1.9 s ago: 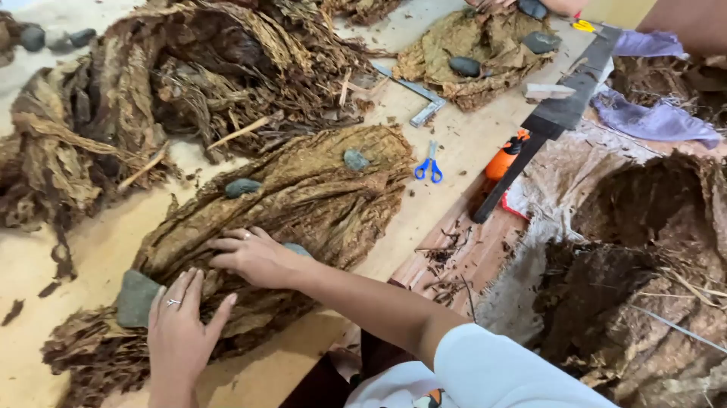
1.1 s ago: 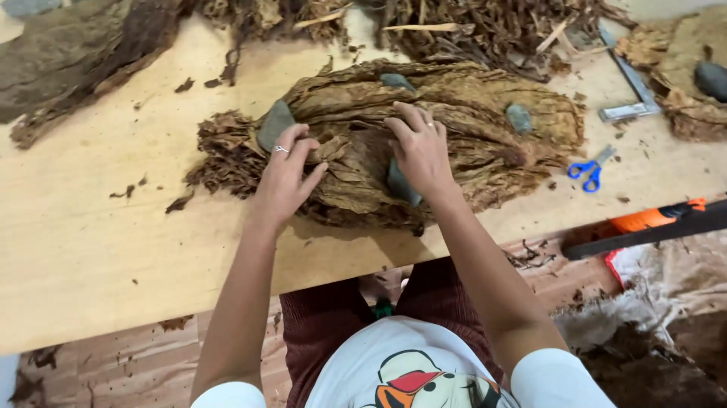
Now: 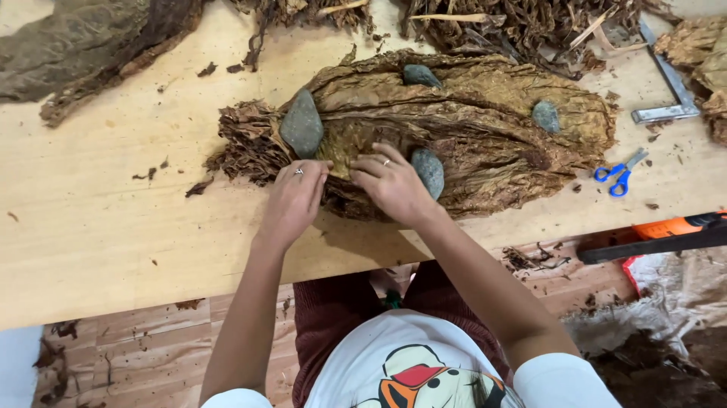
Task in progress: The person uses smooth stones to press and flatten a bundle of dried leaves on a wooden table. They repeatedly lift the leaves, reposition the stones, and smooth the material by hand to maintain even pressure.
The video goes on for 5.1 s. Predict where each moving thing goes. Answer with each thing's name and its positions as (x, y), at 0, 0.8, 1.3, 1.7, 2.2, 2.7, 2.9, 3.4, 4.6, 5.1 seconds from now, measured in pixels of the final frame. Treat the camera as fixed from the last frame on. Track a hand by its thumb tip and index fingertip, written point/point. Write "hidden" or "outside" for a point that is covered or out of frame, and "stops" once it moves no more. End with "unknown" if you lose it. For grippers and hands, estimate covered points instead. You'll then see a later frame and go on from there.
oval grey-green stone: (427, 173) (427, 173) (427, 173) (427, 173) (427, 173) (427, 173) (421, 173) (419, 199) (446, 117) (448, 116)
large dried brown leaf: (437, 136) (459, 132) (453, 130) (448, 130) (452, 133) (452, 133) (453, 131) (450, 134) (442, 139) (441, 141)
left hand: (327, 175)/(321, 183) (399, 145)/(408, 114) (398, 131)/(410, 111) (396, 117)/(408, 107) (426, 151)/(404, 101) (416, 136)/(425, 123) (418, 137)/(426, 126) (410, 146)/(426, 123) (427, 200)/(433, 196) (437, 222)/(444, 207)
right hand: (348, 179)/(354, 178) (363, 192)/(363, 192) (369, 197)/(367, 193) (438, 132)/(441, 130) (447, 155)/(445, 157) (452, 139)/(454, 136) (412, 191)/(434, 153) (427, 223)/(421, 184) (439, 119)/(456, 93) (438, 123)/(458, 93)

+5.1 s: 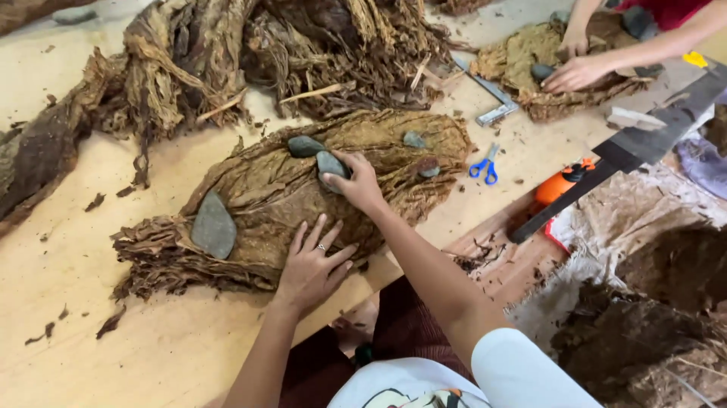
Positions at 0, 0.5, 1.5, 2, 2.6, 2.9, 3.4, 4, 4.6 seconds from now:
oval grey-green stone: (332, 171) (333, 206) (324, 216) (333, 221) stops
smooth dark grey stone: (306, 146) (306, 146) (306, 146) (306, 146) (306, 146) (306, 146) (299, 144) (326, 115) (302, 147)
large dried brown leaf: (324, 195) (322, 197) (328, 189) (332, 179) (328, 174) (333, 183) (320, 176) (317, 171) (331, 174)
left hand: (352, 262)/(354, 247) (351, 262)/(354, 246) (306, 189)/(296, 173) (279, 141)/(270, 151) (267, 122)/(257, 140) (264, 168)/(256, 168) (239, 183)/(231, 181) (268, 147)/(258, 121) (277, 120)/(277, 127)
right hand: (324, 179)/(331, 151) (329, 211)/(337, 183) (314, 231)/(332, 200) (332, 200)/(341, 181) (352, 106)/(360, 108) (349, 124)/(353, 124) (300, 156)/(313, 147) (328, 129)/(328, 107) (297, 170)/(308, 132)

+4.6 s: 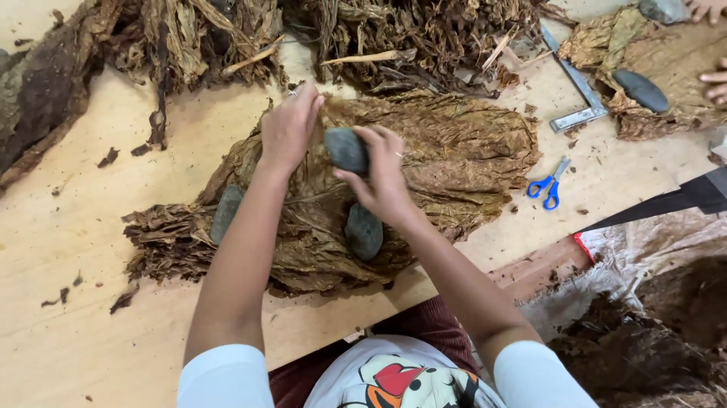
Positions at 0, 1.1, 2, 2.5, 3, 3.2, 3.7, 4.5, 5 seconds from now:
smooth dark grey stone: (346, 150) (339, 127) (347, 131) stops
mottled green-grey stone: (470, 136) (470, 136) (470, 136) (470, 136) (470, 136) (470, 136) (470, 136) (519, 145) (558, 152)
large dried brown leaf: (375, 187) (369, 186) (364, 183) (366, 182) (368, 179) (367, 179) (375, 178) (357, 178) (363, 179)
left hand: (319, 100)/(318, 107) (325, 178)/(304, 152) (435, 176)/(436, 135) (432, 193)/(434, 150) (432, 195)/(437, 148) (439, 190)/(441, 139) (524, 189)/(496, 123) (497, 147)/(492, 124) (480, 181)/(490, 136)
right hand: (336, 174)/(356, 131) (330, 144)/(350, 119) (423, 93)/(430, 98) (388, 112)/(391, 107) (410, 70)/(415, 66) (562, 89)/(572, 81) (506, 110)/(509, 94) (472, 188)/(484, 160) (555, 153)/(567, 136)

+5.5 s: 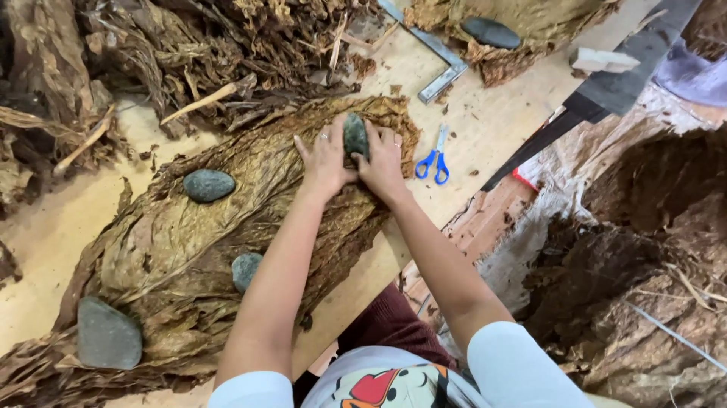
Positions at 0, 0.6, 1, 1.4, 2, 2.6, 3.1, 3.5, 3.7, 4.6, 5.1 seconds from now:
mottled green-grey stone: (356, 137) (391, 101) (351, 144) (350, 152) (351, 139) (353, 122) (365, 114) (366, 121) (359, 117) (368, 128) (368, 128)
large dried brown leaf: (241, 229) (241, 229) (241, 229) (244, 232) (242, 226) (241, 231) (236, 230) (238, 227) (237, 230) (234, 237) (230, 243)
left hand: (350, 178)/(343, 121) (366, 230)/(367, 183) (332, 141)/(330, 118) (388, 127)/(387, 117) (389, 101)/(390, 95) (325, 116)/(324, 116) (377, 168)/(369, 139) (361, 222)/(371, 206) (367, 222)/(374, 202) (307, 277)/(311, 262) (320, 300)/(320, 298)
right hand: (353, 157)/(366, 122) (387, 112)/(403, 89) (348, 165)/(361, 131) (348, 170)/(356, 135) (350, 155)/(364, 121) (352, 142)/(364, 112) (357, 129)/(373, 116) (355, 131)/(374, 122) (354, 131)/(367, 101) (307, 208)/(296, 186) (310, 257)/(285, 230)

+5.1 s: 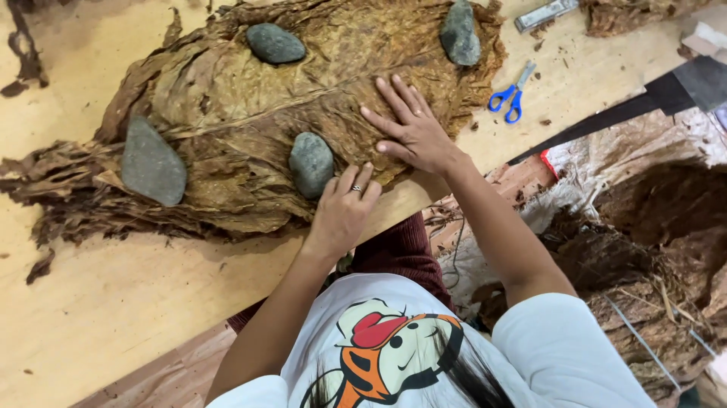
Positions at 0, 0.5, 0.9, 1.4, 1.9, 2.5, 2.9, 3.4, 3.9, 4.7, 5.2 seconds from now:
oval grey-green stone: (311, 164) (305, 171) (308, 168) (351, 138) (353, 138) (356, 136) (358, 130) (327, 166) (330, 168) (330, 170) (326, 156)
left hand: (371, 193)/(372, 191) (367, 190)/(366, 188) (371, 200)/(372, 182) (369, 194)/(377, 183) (301, 179)/(308, 171) (296, 163)/(298, 163) (295, 200)/(299, 188) (309, 215)/(309, 206) (312, 215)/(315, 209) (307, 218)/(329, 208) (299, 251)/(302, 231)
right hand: (377, 145)/(360, 107) (320, 174)/(294, 168) (310, 161)/(288, 153) (352, 159)/(353, 117) (352, 158)/(355, 118) (356, 156)/(357, 117) (362, 137)/(359, 110) (310, 182)/(344, 162) (313, 182)/(348, 165) (310, 182)/(324, 134) (306, 175)/(322, 127)

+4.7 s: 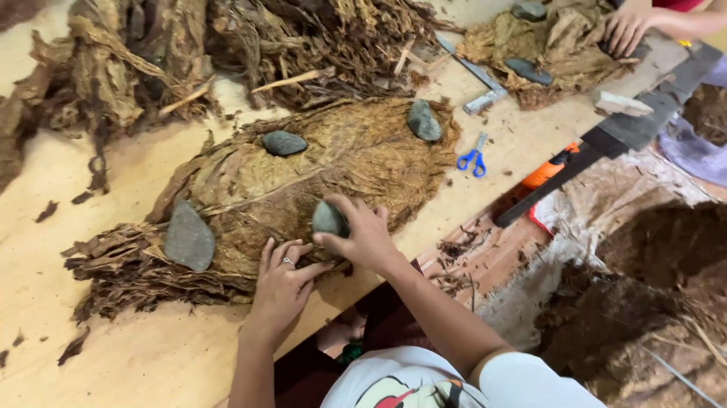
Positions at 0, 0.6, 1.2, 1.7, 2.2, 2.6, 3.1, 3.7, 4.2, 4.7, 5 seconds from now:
smooth dark grey stone: (284, 143) (284, 143) (284, 143) (284, 143) (284, 143) (284, 143) (277, 148) (300, 128) (285, 135) (304, 107) (321, 121)
left hand: (315, 273)/(333, 263) (309, 301)/(311, 284) (274, 319)/(264, 302) (276, 308)/(278, 295) (242, 283)/(247, 263) (243, 151)/(227, 147) (240, 145)/(230, 158) (227, 142)/(241, 137) (241, 137)/(239, 127) (279, 147)/(262, 137) (280, 147)/(262, 138)
right hand: (315, 236)/(323, 200) (311, 236)/(322, 198) (308, 236)/(319, 198) (308, 236)/(320, 198) (314, 230)/(321, 199) (293, 157)/(293, 141) (281, 157)/(277, 141) (300, 147)/(287, 116) (287, 147)/(280, 125) (299, 122)/(295, 99) (322, 135)/(316, 112)

